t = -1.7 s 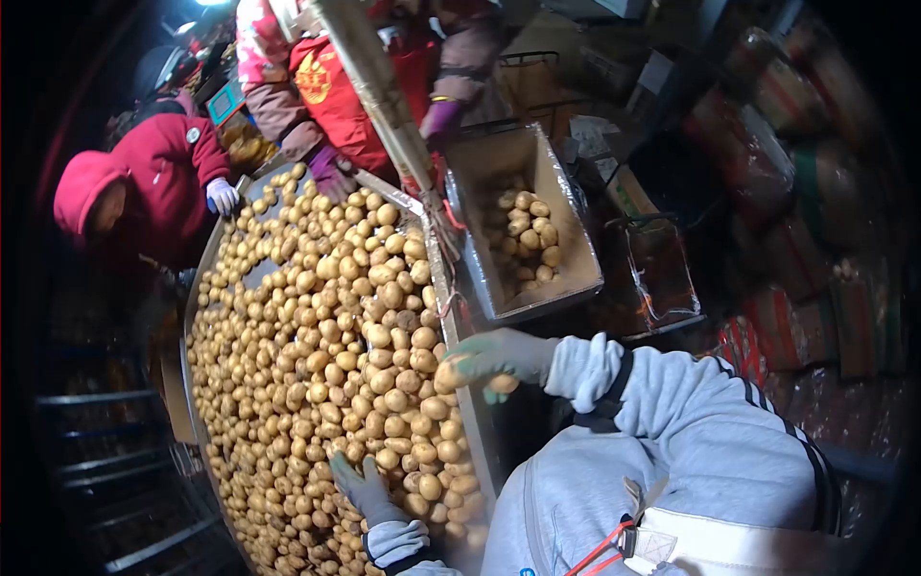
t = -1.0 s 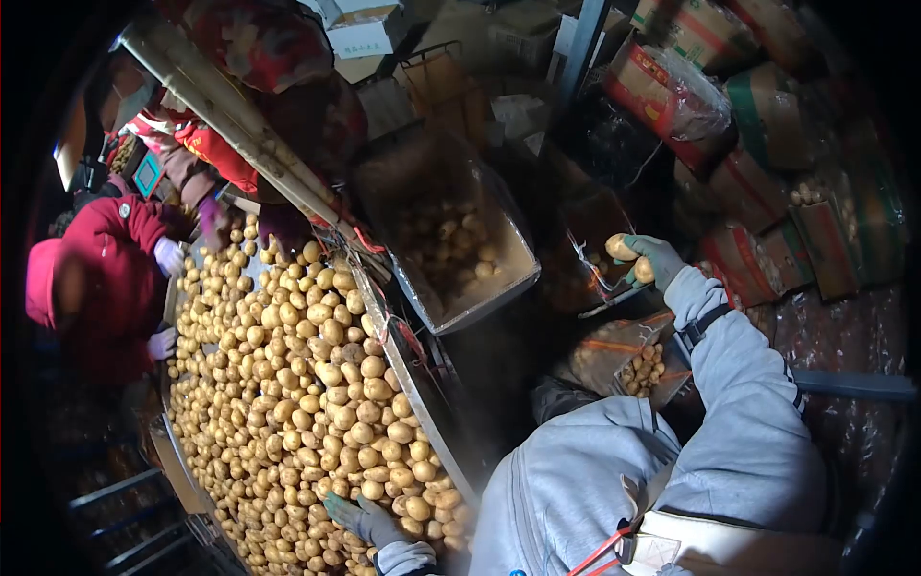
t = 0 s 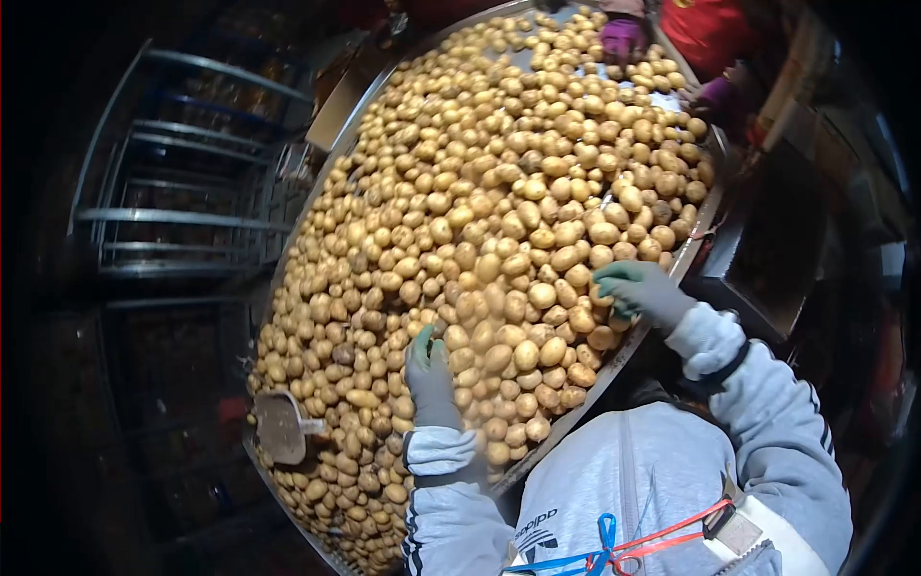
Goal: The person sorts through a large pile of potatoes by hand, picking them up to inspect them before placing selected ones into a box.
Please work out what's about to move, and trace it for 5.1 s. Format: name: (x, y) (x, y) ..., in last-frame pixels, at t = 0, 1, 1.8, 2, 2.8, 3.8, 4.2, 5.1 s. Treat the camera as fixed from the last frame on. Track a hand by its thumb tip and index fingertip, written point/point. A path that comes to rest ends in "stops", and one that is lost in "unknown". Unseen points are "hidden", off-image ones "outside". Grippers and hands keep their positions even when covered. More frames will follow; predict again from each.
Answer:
left hand: (438, 343)/(431, 329) (479, 357)/(451, 336) (422, 363)/(394, 350) (433, 346)/(421, 333) (584, 318)/(567, 288) (438, 421)/(398, 404) (456, 361)/(423, 337) (453, 381)/(431, 361)
right hand: (604, 285)/(596, 280) (483, 316)/(480, 300) (491, 338)/(491, 331) (490, 332)/(487, 326) (580, 336)/(565, 326) (532, 225)/(533, 193) (469, 336)/(467, 319) (477, 351)/(468, 354)

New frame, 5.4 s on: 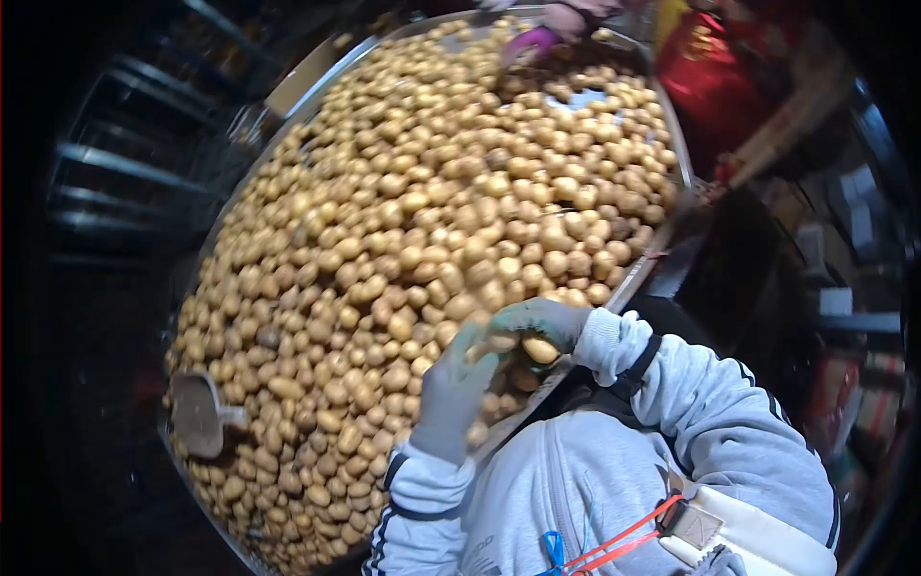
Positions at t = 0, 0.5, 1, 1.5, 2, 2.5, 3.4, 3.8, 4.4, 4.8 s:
yellow potato: hidden hidden hidden hidden hidden hidden hidden (497, 330) (668, 308) hidden
left hand: (496, 362)/(474, 326) (434, 359)/(420, 337) (422, 469)/(375, 455) (423, 424)/(368, 414) (375, 319)/(356, 297) (446, 405)/(418, 391) (398, 334)/(380, 318) (413, 287)/(396, 264) (519, 344)/(506, 312) (439, 378)/(426, 359)
right hand: (502, 338)/(494, 337) (674, 242)/(665, 222) (440, 401)/(428, 394) (480, 455)/(447, 445) (437, 347)/(415, 324) (490, 355)/(485, 354) (451, 376)/(447, 365) (492, 311)/(482, 320) (658, 264)/(641, 275) (654, 260)/(642, 254)

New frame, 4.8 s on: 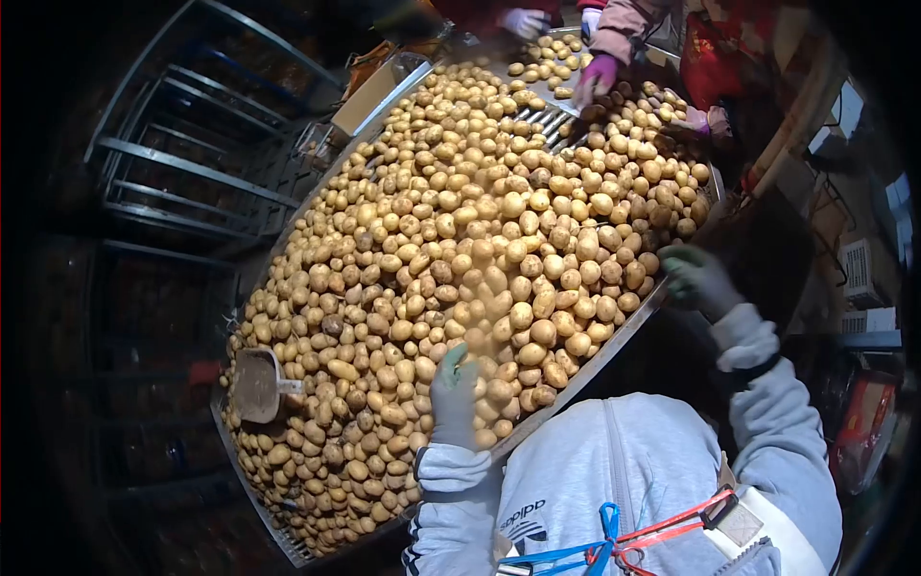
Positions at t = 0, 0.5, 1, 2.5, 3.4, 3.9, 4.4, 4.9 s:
yellow potato: hidden hidden (554, 318) (668, 279) hidden hidden hidden hidden
left hand: (474, 364)/(466, 349) (443, 400)/(432, 385) (431, 355)/(424, 344) (653, 287)/(652, 270) (476, 349)/(428, 333) (483, 291)/(442, 275) (550, 234)/(517, 191) (521, 304)/(507, 284)
right hand: (669, 266)/(661, 262) (541, 350)/(523, 339) (555, 289)/(543, 304) (660, 286)/(655, 276) (536, 322)/(513, 273) (517, 299)/(495, 264) (544, 180)/(544, 169) (515, 194)/(507, 187)

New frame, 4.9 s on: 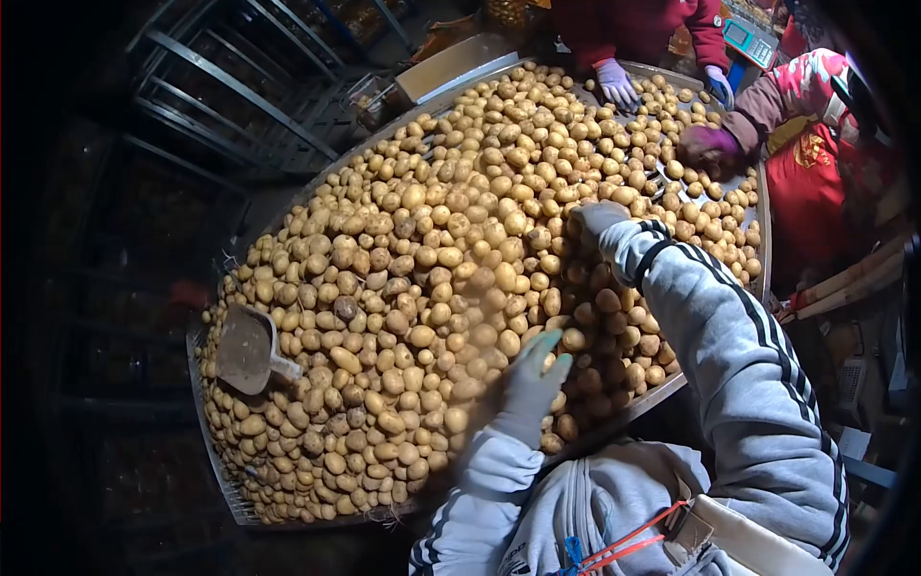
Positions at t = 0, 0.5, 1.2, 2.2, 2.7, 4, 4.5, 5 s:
yellow potato: hidden hidden hidden hidden hidden (642, 340) (586, 372) (618, 395)
yellow potato: hidden hidden hidden hidden hidden (558, 297) (563, 362) (598, 379)
left hand: (566, 359)/(556, 332) (520, 394)/(510, 372) (588, 281)/(588, 250) (576, 370)/(560, 321) (538, 262)/(504, 224) (565, 305)/(559, 282) (504, 318)/(492, 297) (526, 331)/(513, 294)
right hand: (585, 234)/(576, 222) (574, 231)/(570, 223) (695, 314)/(682, 311) (769, 384)/(770, 370) (630, 331)/(636, 306) (626, 317)/(613, 313) (562, 342)/(550, 355) (607, 362)/(587, 369)

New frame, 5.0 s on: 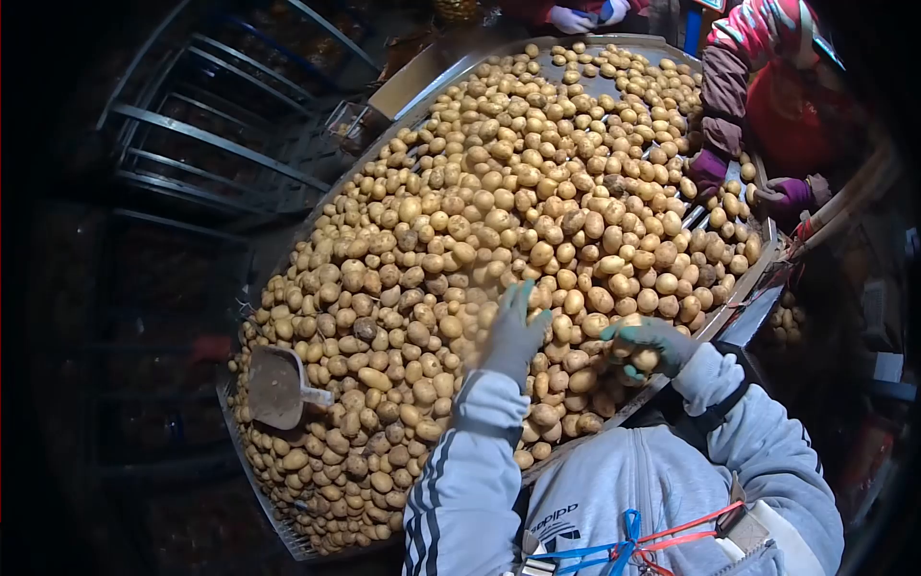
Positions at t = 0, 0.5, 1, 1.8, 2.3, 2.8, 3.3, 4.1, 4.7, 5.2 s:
pair of large potatoes: hidden hidden hidden (626, 374) (629, 372) (600, 363) (569, 354) (613, 366) (718, 370) (771, 416)
left hand: (543, 316)/(524, 282) (487, 298)/(466, 292) (509, 321)/(490, 301) (544, 289)/(533, 278) (470, 339)/(454, 325) (515, 377)/(512, 364) (474, 362)/(457, 337) (491, 349)/(473, 342) (502, 329)/(486, 320) (527, 319)/(505, 303)
right hand: (626, 330)/(609, 340) (801, 296)/(800, 290) (675, 288)/(665, 280) (596, 321)/(585, 338) (593, 348)/(582, 342) (544, 378)/(527, 350) (559, 339)/(552, 336) (592, 350)/(577, 353) (719, 358)/(699, 356) (786, 399)/(767, 397)

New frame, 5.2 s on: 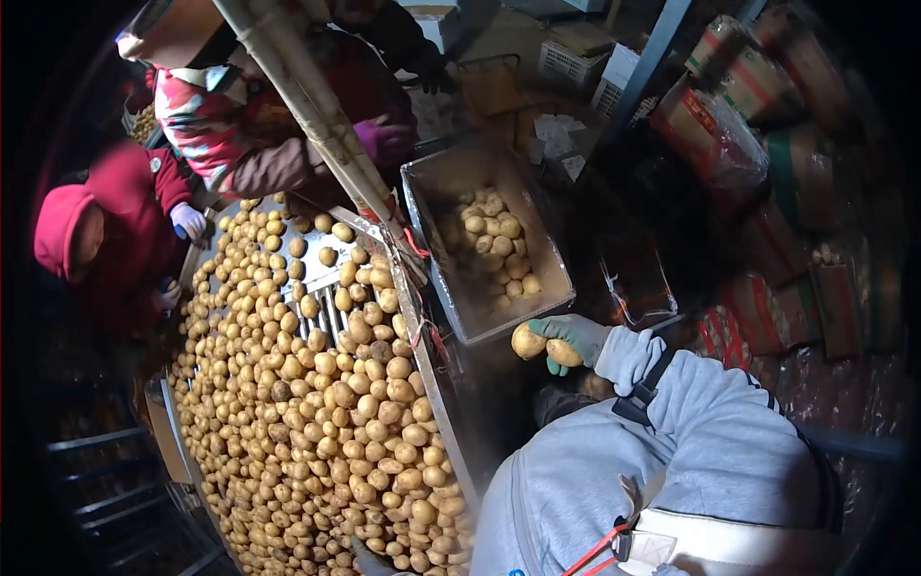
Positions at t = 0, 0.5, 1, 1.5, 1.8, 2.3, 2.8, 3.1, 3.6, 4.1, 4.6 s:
pair of large potatoes: (545, 346) (593, 327) (651, 288) (490, 388) (423, 435) (426, 391) (431, 342) hidden hidden hidden hidden
left hand: (358, 524)/(343, 528) (363, 517)/(334, 522) (361, 512)/(333, 505) (279, 523)/(272, 509) (341, 531)/(338, 523) (362, 512)/(353, 506) (410, 492)/(369, 492) (361, 519)/(338, 519) (443, 528)/(416, 524) (383, 552)/(367, 549) (395, 523)/(362, 520)
right hand: (534, 323)/(525, 339) (584, 304)/(577, 324) (647, 267)/(648, 278) (464, 392)/(458, 394) (398, 443)/(402, 448) (315, 462)/(296, 450) (393, 357)/(386, 353) (446, 279)/(439, 276) (437, 508)/(432, 507) (351, 484)/(351, 482) (376, 479)/(375, 478)

